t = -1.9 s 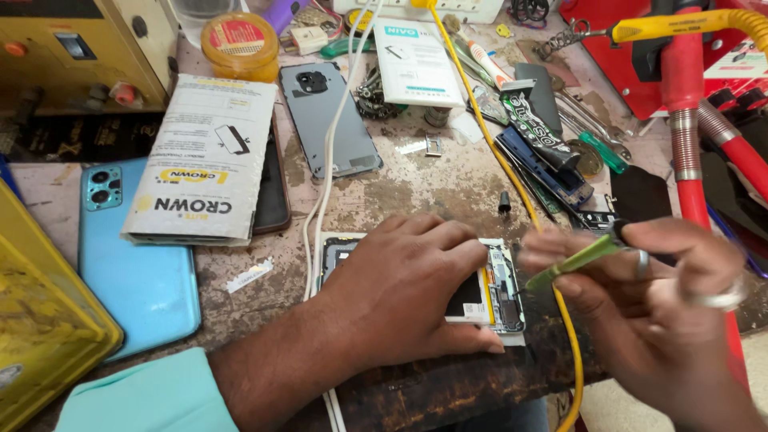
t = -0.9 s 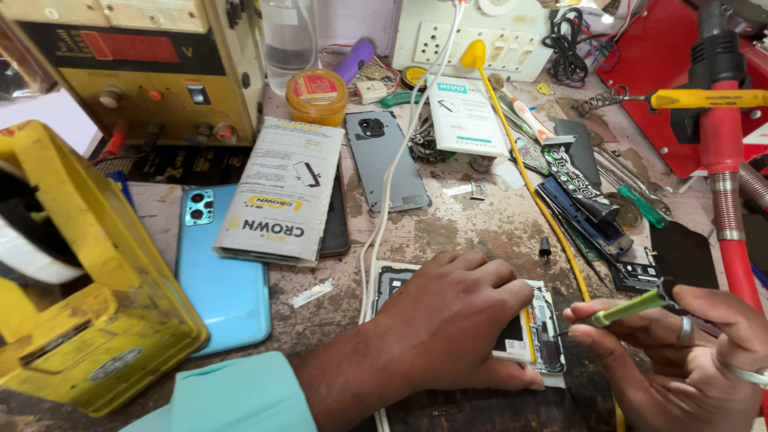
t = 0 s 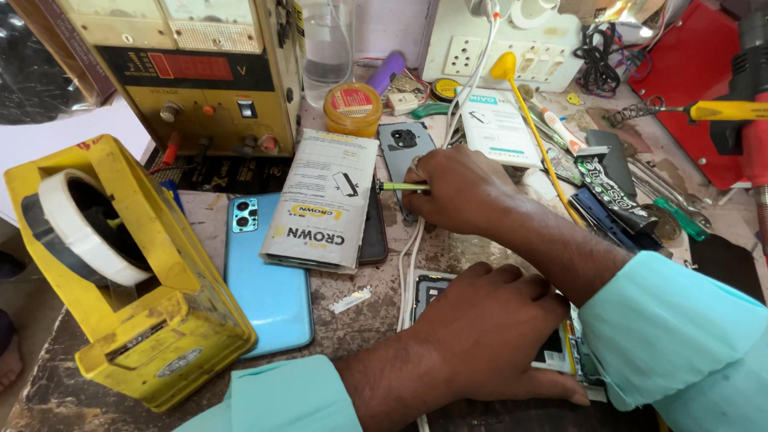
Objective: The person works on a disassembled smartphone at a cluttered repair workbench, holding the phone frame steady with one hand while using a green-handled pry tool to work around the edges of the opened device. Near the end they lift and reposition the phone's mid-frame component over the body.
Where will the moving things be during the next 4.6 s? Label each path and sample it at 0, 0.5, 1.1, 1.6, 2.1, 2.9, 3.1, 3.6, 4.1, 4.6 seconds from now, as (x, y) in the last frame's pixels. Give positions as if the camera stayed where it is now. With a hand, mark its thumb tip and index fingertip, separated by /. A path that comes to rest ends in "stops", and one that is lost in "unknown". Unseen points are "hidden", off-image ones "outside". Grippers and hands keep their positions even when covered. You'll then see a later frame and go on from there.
green-handled screwdriver: (406, 186) (605, 222) (617, 376) (620, 384) (666, 364) (723, 379) (720, 379) (716, 373) (709, 363) (698, 364)
left hand: (579, 402)/(549, 310) (568, 411)/(552, 317) stops
right hand: (413, 202)/(414, 194) (599, 243)/(598, 237) (614, 391)/(608, 378) (619, 399)/(615, 382) (657, 388)/(658, 363) (670, 372)/outside (665, 370)/(734, 363) (663, 360)/(757, 348) (666, 370)/(764, 343) (650, 376)/(754, 325)

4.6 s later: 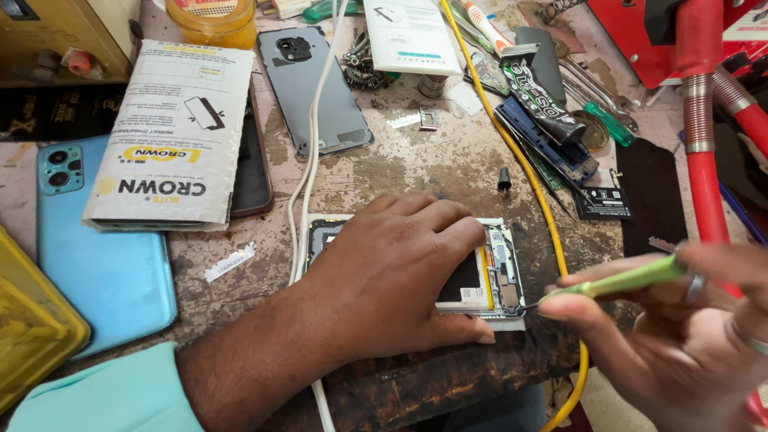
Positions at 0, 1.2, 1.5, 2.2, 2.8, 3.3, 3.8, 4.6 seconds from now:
green-handled screwdriver: (612, 283) (596, 290) (598, 291) (331, 112) (297, 131) (304, 131) (438, 135) (550, 288)
right hand: (567, 300)/(669, 238) (569, 313)/(668, 264) (564, 299)/(649, 258) (327, 149)/(317, 115) (320, 146)/(317, 139) (318, 147)/(332, 138) (425, 150)/(438, 141) (524, 312)/(520, 300)

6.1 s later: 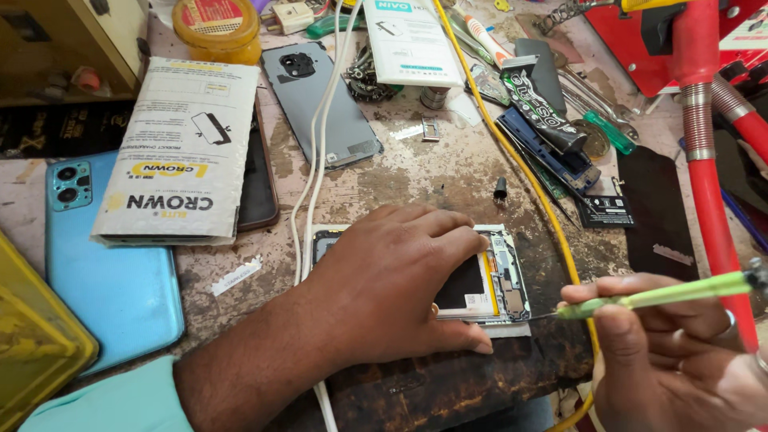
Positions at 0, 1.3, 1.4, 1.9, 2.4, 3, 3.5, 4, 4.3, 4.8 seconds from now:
green-handled screwdriver: (648, 298) (629, 302) (630, 302) (627, 300) (602, 292) (577, 293) (579, 285) (576, 287) (581, 297) (576, 308)
right hand: (615, 302)/(627, 295) (589, 310)/(727, 294) (588, 307)/(725, 291) (588, 307)/(726, 288) (590, 306)/(631, 269) (562, 339)/(623, 278) (561, 313)/(651, 273) (556, 321)/(660, 254) (566, 317)/(662, 264) (557, 319)/(655, 282)

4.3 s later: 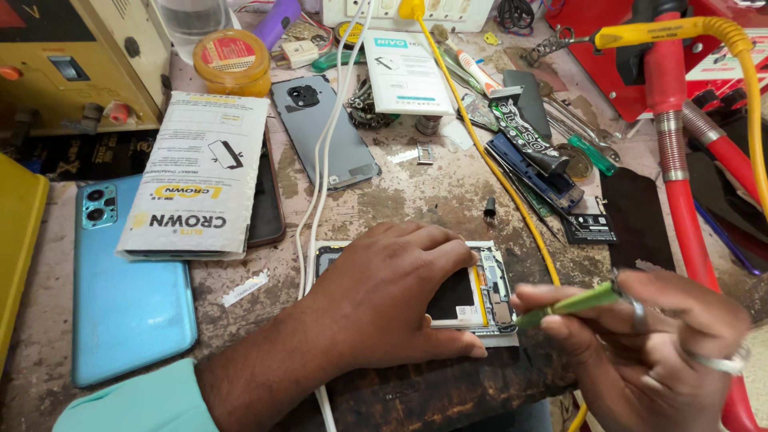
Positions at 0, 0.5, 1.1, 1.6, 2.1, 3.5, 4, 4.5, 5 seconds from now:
green-handled screwdriver: (564, 306) (560, 316) (558, 315) (559, 313) (561, 198) (510, 267) (520, 272) (599, 251) (580, 261)
left hand: (477, 359)/(468, 264) (476, 359)/(467, 266) (473, 359)/(465, 264) (472, 357)/(464, 264) (473, 357)/(463, 265) (470, 357)/(450, 244) (472, 359)/(451, 235) (472, 359)/(453, 234) (471, 358)/(454, 240)
right hand: (552, 325)/(633, 274) (544, 328)/(628, 290) (543, 332)/(620, 292) (579, 331)/(602, 298) (543, 233)/(567, 159) (504, 289)/(497, 280) (505, 294)/(498, 287) (569, 263)/(635, 230) (566, 266)/(662, 245)

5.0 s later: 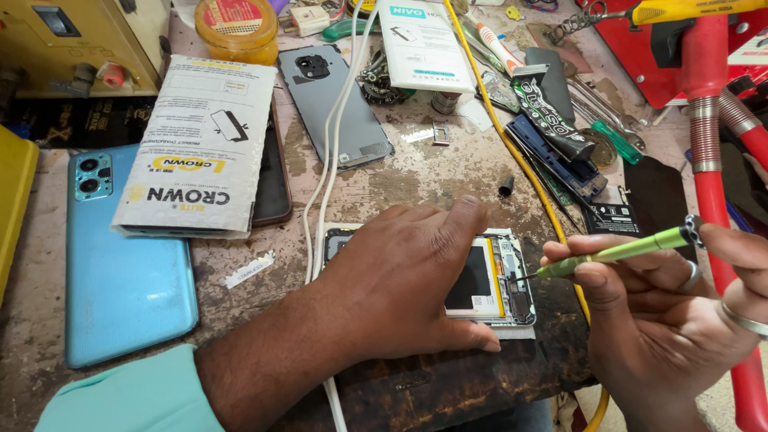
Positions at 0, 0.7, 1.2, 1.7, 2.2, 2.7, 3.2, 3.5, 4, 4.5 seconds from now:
green-handled screwdriver: (612, 254) (595, 252) (574, 236) (560, 240) (561, 244) (566, 243) (559, 248) (558, 244) (558, 238) (627, 200)
left hand: (491, 351)/(478, 228) (491, 350)/(479, 224) (484, 351)/(473, 257) (490, 347)/(505, 262) (490, 348)/(506, 263) (487, 351)/(467, 231) (488, 349)/(465, 225) (488, 349)/(465, 227) (484, 350)/(466, 231) (493, 363)/(478, 224)
right hand: (595, 259)/(708, 240) (576, 262)/(615, 236) (572, 259)/(639, 207) (560, 263)/(624, 203) (548, 265)/(613, 215) (542, 267)/(626, 212) (539, 274)/(616, 220) (535, 269)/(621, 217) (531, 274)/(619, 212) (604, 221)/(722, 147)

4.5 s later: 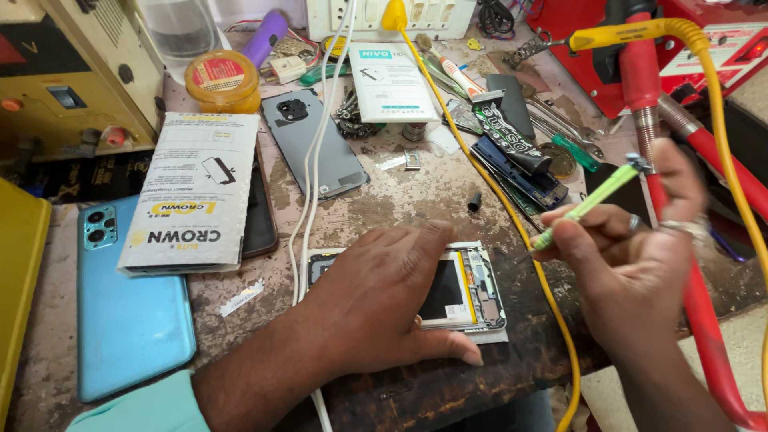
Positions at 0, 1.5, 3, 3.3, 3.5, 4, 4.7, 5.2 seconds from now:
green-handled screwdriver: (586, 205) (468, 226) stops
opened smartphone with exposed battery: (406, 293) (387, 290) (387, 291) (389, 292) (389, 290) stops
left hand: (474, 364)/(451, 238) (397, 361)/(396, 261) (406, 354)/(402, 252) (412, 349)/(403, 259) (412, 346)/(403, 268) (325, 363)/(324, 241) (313, 350)/(322, 216) (326, 353)/(341, 233)
right hand: (564, 226)/(657, 152) (462, 292)/(467, 214) (461, 339)/(466, 233) (471, 340)/(459, 264) (472, 341)/(463, 294) (448, 337)/(435, 227) (444, 333)/(446, 223) (451, 336)/(443, 240)

